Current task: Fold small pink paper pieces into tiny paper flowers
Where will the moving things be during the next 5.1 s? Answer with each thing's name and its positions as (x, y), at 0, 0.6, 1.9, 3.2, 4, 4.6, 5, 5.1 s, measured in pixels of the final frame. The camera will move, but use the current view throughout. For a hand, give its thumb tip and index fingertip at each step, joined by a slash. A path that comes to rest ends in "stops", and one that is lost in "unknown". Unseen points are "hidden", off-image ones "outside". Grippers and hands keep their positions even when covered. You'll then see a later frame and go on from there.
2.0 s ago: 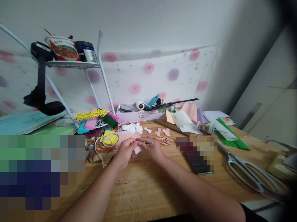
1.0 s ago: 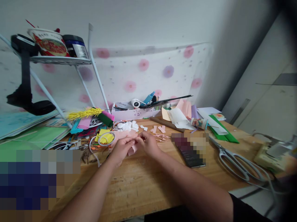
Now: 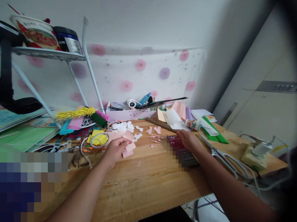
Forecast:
right hand: (179, 133)/(177, 137) (161, 134)/(158, 138) (133, 144)/(135, 149) (135, 141)/(135, 140) (133, 143)/(134, 141) stops

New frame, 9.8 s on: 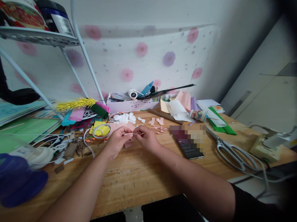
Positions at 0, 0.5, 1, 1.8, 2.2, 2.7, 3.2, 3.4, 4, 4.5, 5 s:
small pink paper piece: (132, 135) (132, 135) (132, 135) (133, 135) (133, 134) (131, 131) stops
left hand: (134, 135)/(132, 133) (134, 135)/(132, 134) (133, 135)/(132, 134) (134, 135)/(132, 134) (134, 135)/(134, 133) (132, 135)/(132, 135) (132, 134)/(133, 136) (131, 135)/(131, 138) (132, 134)/(133, 136) (131, 136)/(130, 139) (131, 137)/(131, 143)

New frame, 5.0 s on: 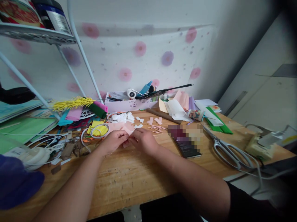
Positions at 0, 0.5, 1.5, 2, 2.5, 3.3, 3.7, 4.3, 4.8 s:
left hand: (130, 136)/(129, 142) (130, 138)/(128, 140) (129, 137)/(129, 139) (131, 136)/(132, 135) (129, 136)/(129, 138) (128, 137)/(128, 140) (130, 137)/(129, 137) stops

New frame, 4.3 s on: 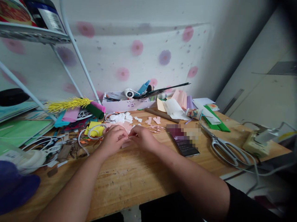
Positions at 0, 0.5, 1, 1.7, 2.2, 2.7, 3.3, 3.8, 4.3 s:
left hand: (127, 137)/(127, 139) (127, 137)/(128, 138) (126, 137)/(126, 139) (127, 138)/(128, 138) (128, 138)/(127, 139) (127, 139)/(126, 142) (133, 143)/(129, 143) (127, 133)/(126, 132) (129, 136)/(129, 137)

